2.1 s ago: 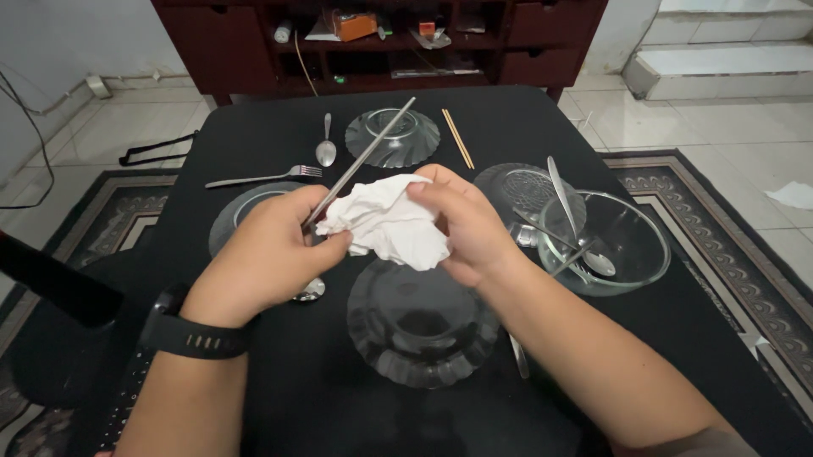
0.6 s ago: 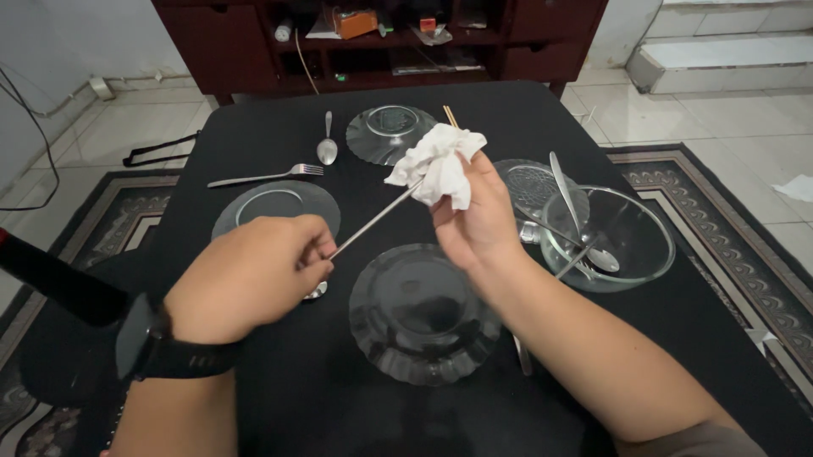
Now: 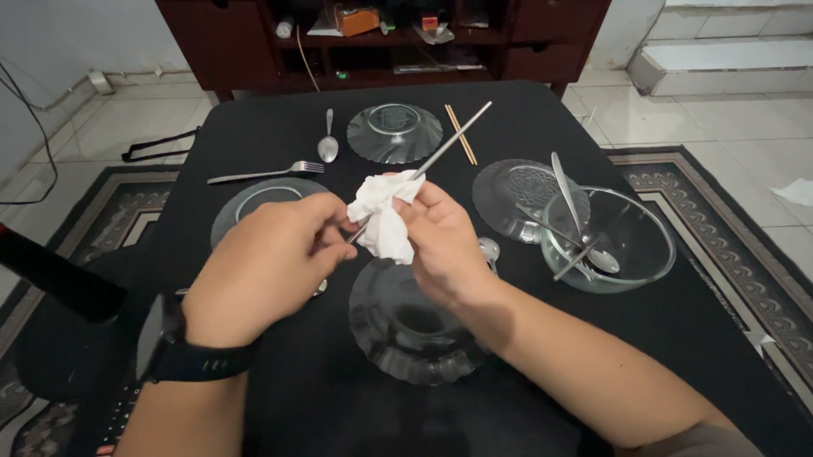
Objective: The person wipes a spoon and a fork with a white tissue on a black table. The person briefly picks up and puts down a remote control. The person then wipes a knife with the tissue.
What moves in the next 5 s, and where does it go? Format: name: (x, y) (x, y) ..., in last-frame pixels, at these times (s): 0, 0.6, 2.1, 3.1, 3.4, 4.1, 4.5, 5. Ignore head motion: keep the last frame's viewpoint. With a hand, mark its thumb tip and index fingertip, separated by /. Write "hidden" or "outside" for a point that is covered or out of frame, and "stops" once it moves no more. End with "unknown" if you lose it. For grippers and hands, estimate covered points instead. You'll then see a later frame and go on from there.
metal chopstick: (414, 178) (392, 196) (387, 209) (391, 213) (402, 190) (399, 194) (393, 213) (397, 200)
white tissue: (385, 215) (397, 197) (440, 168) (433, 174) (388, 209) (380, 216) (435, 176) (405, 192)
left hand: (348, 252)/(344, 241) (324, 262)/(324, 264) (324, 267)/(317, 266) (331, 278)/(322, 273) (344, 273)/(326, 267) (342, 277)/(324, 272) (332, 270)/(323, 277) (333, 266)/(329, 273)
right hand: (389, 202)/(384, 180) (410, 186)/(403, 172) (445, 161)/(445, 145) (449, 161)/(440, 145) (403, 190)/(391, 180) (392, 197)/(381, 190) (449, 158)/(441, 150) (415, 170)/(409, 158)

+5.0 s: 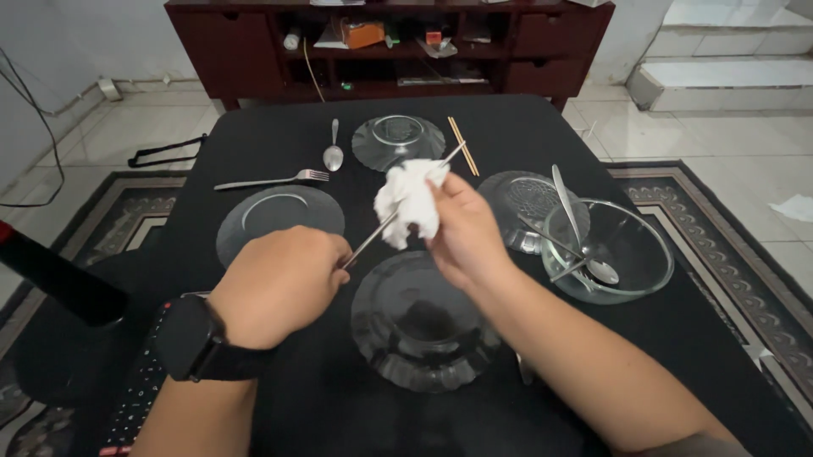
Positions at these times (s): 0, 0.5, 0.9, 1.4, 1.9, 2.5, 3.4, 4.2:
white tissue: (409, 201) (388, 222) (438, 183) (402, 205) (390, 222) (400, 212) (389, 222) (395, 218)
left hand: (338, 271)/(335, 278) (350, 268)/(332, 266) (335, 265)/(331, 269) (343, 259)/(336, 265) (341, 254)/(338, 267) (341, 255)/(335, 269) (343, 268)/(337, 265) (340, 269)/(332, 266)
right hand: (419, 179)/(414, 168) (393, 196)/(388, 189) (449, 164)/(442, 156) (412, 182)/(406, 174) (400, 198)/(391, 196) (410, 191)/(402, 183) (401, 196)/(392, 192) (407, 189)/(398, 185)

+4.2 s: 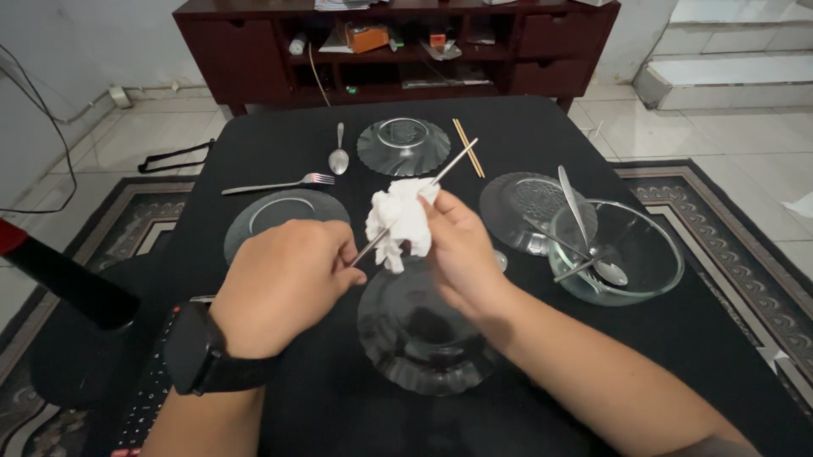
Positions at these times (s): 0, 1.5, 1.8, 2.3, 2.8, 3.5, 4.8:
white tissue: (400, 221) (407, 216) (443, 187) (406, 214) (421, 206) (431, 198) (440, 187)
right hand: (412, 192)/(403, 189) (421, 191)/(412, 185) (460, 167)/(451, 161) (418, 191)/(409, 184) (433, 181)/(424, 177) (447, 178)/(436, 167) (449, 173)/(442, 160)

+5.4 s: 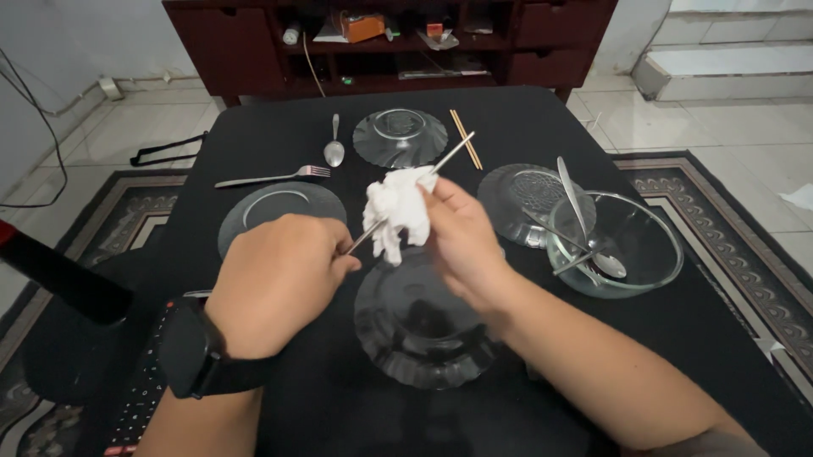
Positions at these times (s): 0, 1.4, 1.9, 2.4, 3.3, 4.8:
metal chopstick: (406, 196) (408, 191) (408, 198) (411, 196) (412, 201) (418, 181)
white tissue: (398, 211) (396, 211) (422, 190) (439, 180) (450, 176) (408, 166)
left hand: (352, 266)/(339, 265) (355, 264)/(337, 259) (352, 266)/(334, 266) (342, 250)/(332, 264) (343, 267)/(345, 263) (378, 283)/(387, 267)
right hand: (413, 189)/(398, 181) (411, 187)/(396, 182) (439, 170)/(426, 156) (453, 160)/(445, 151) (467, 154)/(457, 142) (411, 193)/(410, 182)

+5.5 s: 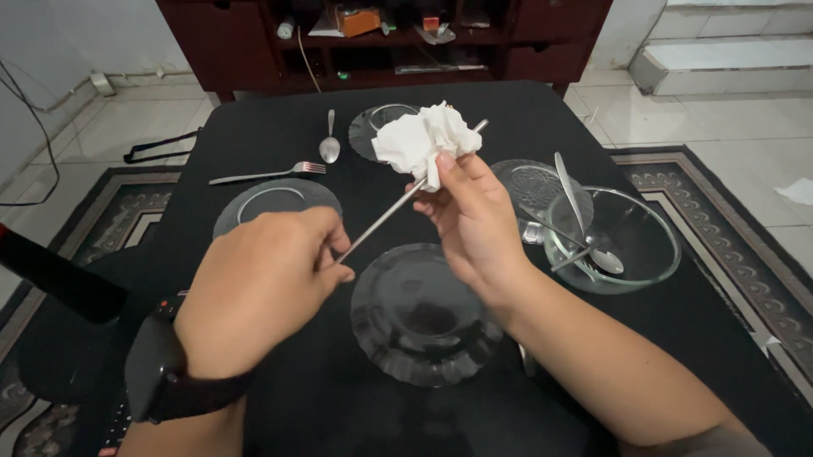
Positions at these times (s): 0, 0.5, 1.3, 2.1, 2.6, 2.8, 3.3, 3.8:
white tissue: (426, 142) (390, 169) (381, 171) (406, 153) (379, 178) (404, 155) (388, 168) (413, 147)
left hand: (344, 276)/(330, 262) (348, 267)/(341, 260) (348, 271)/(329, 265) (338, 284)/(319, 281) (347, 284)/(325, 277) (342, 281)/(330, 276) (351, 284)/(330, 272) (345, 283)/(325, 277)
right hand: (440, 160)/(436, 157) (408, 189)/(402, 180) (398, 193)/(393, 187) (423, 173)/(414, 168) (395, 197)/(386, 193) (420, 176)/(412, 172) (405, 186)/(395, 181) (429, 170)/(420, 172)

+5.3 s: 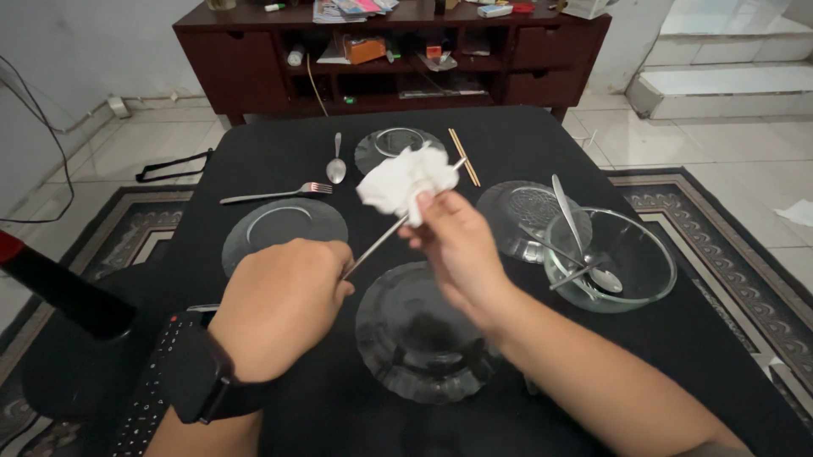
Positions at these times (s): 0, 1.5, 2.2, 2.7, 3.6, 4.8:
metal chopstick: (400, 222) (411, 221) (396, 240) (402, 234) (391, 231) (391, 239)
white tissue: (406, 182) (420, 173) (406, 191) (420, 180) (378, 210) (397, 199)
left hand: (343, 291)/(333, 288) (360, 306)/(352, 291) (362, 320)/(341, 303) (355, 309)/(336, 300) (355, 308)/(335, 290) (349, 302)/(332, 293)
right hand: (422, 201)/(415, 204) (436, 191)/(430, 196) (423, 199)/(421, 210) (436, 188)/(437, 202) (394, 222)/(394, 230) (412, 210)/(412, 219)

